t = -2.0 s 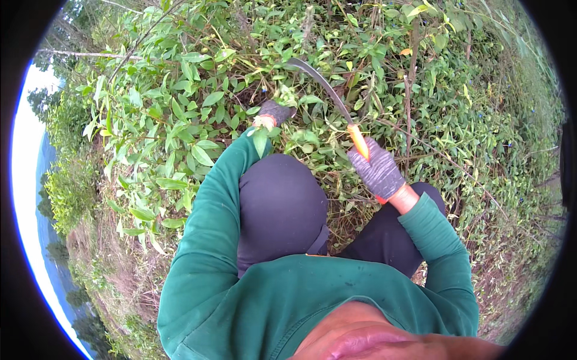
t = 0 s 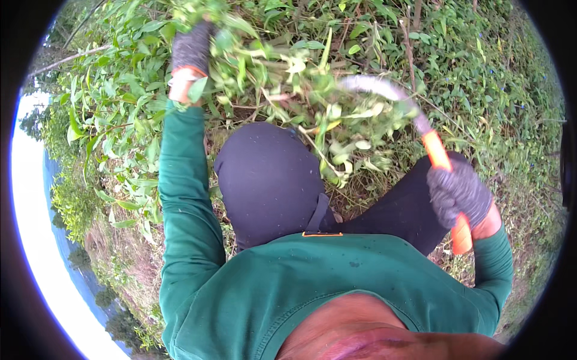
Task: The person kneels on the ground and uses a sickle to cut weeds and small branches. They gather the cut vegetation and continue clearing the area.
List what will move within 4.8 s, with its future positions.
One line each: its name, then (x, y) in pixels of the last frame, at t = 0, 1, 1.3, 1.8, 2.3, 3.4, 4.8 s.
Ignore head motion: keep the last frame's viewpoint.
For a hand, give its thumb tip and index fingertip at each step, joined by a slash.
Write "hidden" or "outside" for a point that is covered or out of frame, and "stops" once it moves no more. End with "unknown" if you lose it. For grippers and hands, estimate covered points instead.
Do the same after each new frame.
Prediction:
sickle with orange handle: (427, 133) (385, 74) (385, 78) (460, 144) (410, 161) (400, 122) (391, 58)
bunch of leafy weeds: (261, 63) (98, 302) hidden hidden hidden hidden hidden
brown branch with green stems: (410, 58) (410, 58) (410, 58) (410, 58) (410, 58) (382, 93) (362, 77)
left hand: (221, 27)/(224, 23) (87, 310)/(84, 313) (78, 223)/(67, 215) (425, 103)/(427, 54) (391, 20)/(386, 17) (363, 83)/(362, 79) (336, 52)/(340, 42)
right hand: (428, 170)/(430, 181) (377, 102)/(379, 113) (384, 115)/(384, 112) (446, 154)/(438, 164) (404, 182)/(401, 189) (391, 139)/(393, 151) (383, 76)/(383, 82)

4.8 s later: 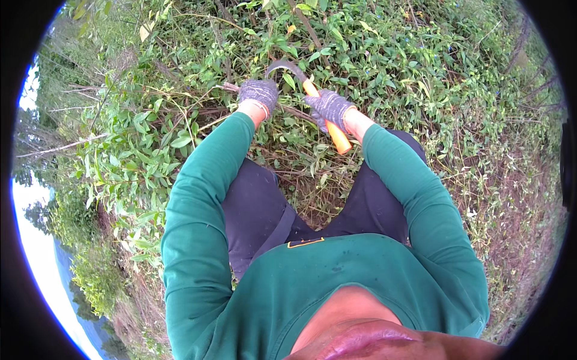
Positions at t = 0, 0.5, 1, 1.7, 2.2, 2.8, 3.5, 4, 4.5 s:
sickle with orange handle: (307, 83) (309, 103) (312, 127) (367, 174) (381, 120) (356, 134) (407, 136) (409, 120) (373, 159)
brown branch with green stems: (285, 108) (274, 109) (293, 135) (272, 156) (98, 254) hidden hidden hidden hidden
left hand: (267, 98)/(269, 89) (253, 107)/(253, 102) (267, 119)/(265, 117) (231, 147)/(238, 137) (104, 281)/(96, 280) (115, 187)/(108, 178) (361, 120)/(359, 112) (349, 118)/(347, 110) (353, 114)/(351, 107)
right hand: (305, 99)/(310, 104) (310, 125)/(317, 126) (316, 149)/(322, 145) (374, 196)/(377, 200) (378, 146)/(377, 151) (354, 161)/(353, 170) (397, 151)/(397, 161) (396, 119)/(393, 126) (362, 167)/(361, 176)

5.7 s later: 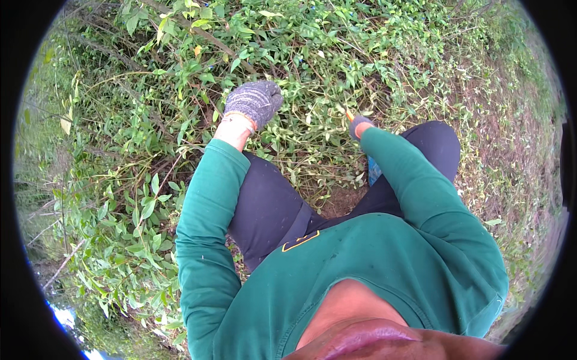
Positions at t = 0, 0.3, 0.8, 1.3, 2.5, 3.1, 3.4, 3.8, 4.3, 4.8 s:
sickle with orange handle: (349, 114) (330, 81) (271, 154) (321, 127) (322, 135) (360, 128) (324, 151) (337, 168) (322, 139) (346, 158)
tangle of green weed stems: hidden hidden hidden hidden hidden (290, 128) (289, 125) (276, 130) (276, 131) (273, 126)
left hand: (272, 103)/(266, 99) (270, 104)/(265, 100) (261, 113)/(254, 107) (264, 110)/(259, 104) (273, 121)/(268, 115) (309, 158)/(313, 153) (291, 141)/(291, 136) (271, 136)/(268, 138) (277, 136)/(274, 137) (268, 130)/(263, 133)
right hand: (332, 126)/(331, 118) (325, 96)/(332, 99) (267, 168)/(277, 178) (304, 138)/(305, 143) (324, 146)/(325, 155) (349, 137)/(346, 146) (318, 156)/(320, 168) (335, 180)/(340, 190) (318, 152)/(320, 161) (345, 165)/(346, 177)

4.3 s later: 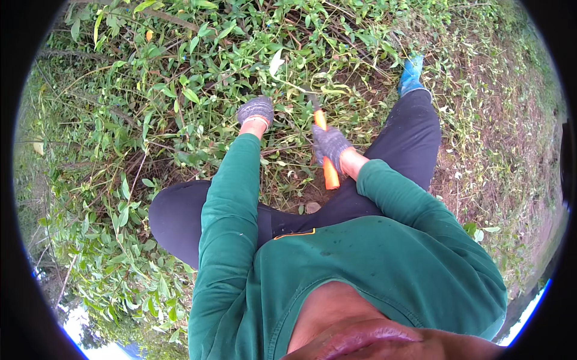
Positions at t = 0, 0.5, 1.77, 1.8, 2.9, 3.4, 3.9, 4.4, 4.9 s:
sickle with orange handle: (318, 112) (344, 139) (330, 146) (332, 147) (315, 79) (363, 116) (337, 162) (297, 94) (288, 116)
tangle of green weed stems: (266, 99) (263, 93) (290, 98) (288, 98) (271, 93) (268, 104) (271, 108) (269, 135) (258, 132)
left hand: (268, 104)/(265, 104) (257, 97)/(253, 99) (284, 94)/(265, 78) (282, 92)/(264, 78) (263, 99)/(259, 94) (245, 101)/(239, 103) (256, 88)/(242, 65) (270, 145)/(268, 144) (265, 116)/(261, 93)
right hand: (313, 127)/(314, 137) (342, 147)/(342, 160) (333, 172)/(340, 164) (339, 172)/(345, 161) (306, 95)/(312, 103) (362, 135)/(370, 149) (340, 181)/(352, 190) (297, 113)/(307, 116) (311, 147)/(298, 137)

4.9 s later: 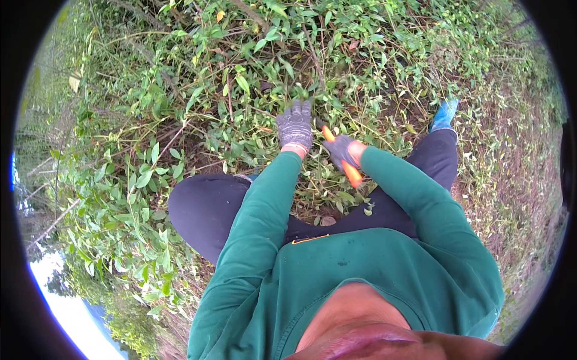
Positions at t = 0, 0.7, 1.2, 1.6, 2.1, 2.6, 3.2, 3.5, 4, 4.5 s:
sickle with orange handle: (325, 130) (314, 118) (332, 127) (376, 86) (346, 141) (364, 82) (360, 107) (348, 159) (356, 138) (323, 150)
tangle of green weed stems: (302, 135) (304, 155) (323, 195) (289, 159) (313, 172) stops
thin dark stick: (315, 58) (315, 58) (315, 58) (315, 58) (294, 67) (287, 60) (307, 93) (283, 118) (277, 126) (276, 129)
left hand: (304, 125)/(305, 102) (314, 153)/(312, 147) (292, 178)/(285, 174) (248, 144)/(245, 138) (294, 128)/(316, 102) (296, 120)/(300, 113) (277, 150)/(273, 145) (250, 119)/(247, 116) (256, 124)/(258, 113) (277, 141)/(281, 122)
right hand: (340, 165)/(330, 152) (327, 143)/(325, 140) (340, 150)/(349, 156) (368, 101)/(369, 112) (350, 161)/(355, 173) (360, 110)/(367, 109) (360, 130)/(367, 129) (349, 184)/(354, 190) (349, 160)/(354, 168) (317, 170)/(321, 174)

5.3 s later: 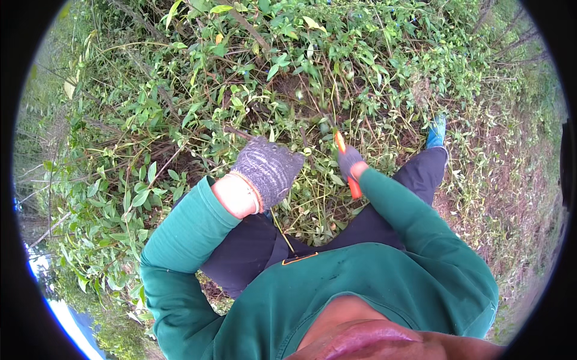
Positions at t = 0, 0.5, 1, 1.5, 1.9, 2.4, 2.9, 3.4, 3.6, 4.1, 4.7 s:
sickle with orange handle: (337, 134) (364, 87) (341, 165) (295, 178) (366, 120) (387, 142) (303, 179) (367, 136) (363, 184) (324, 180) (373, 166)
left hand: (288, 180)/(297, 164) (302, 189)/(315, 173) (302, 191)/(315, 172) (295, 182)/(305, 162) (300, 183)/(306, 162) (304, 181)/(316, 160) (304, 179)/(309, 155) (307, 174)/(319, 153) (303, 176)/(315, 153) (290, 163)/(299, 141) (296, 169)/(309, 148)
right hand: (335, 157)/(339, 154) (355, 102)/(358, 111) (340, 183)/(346, 191) (289, 194)/(294, 202) (359, 128)/(365, 131) (374, 153)/(374, 161) (298, 195)/(306, 205) (359, 148)/(362, 154) (360, 198)/(367, 208) (315, 195)/(325, 206) (357, 166)/(355, 171)

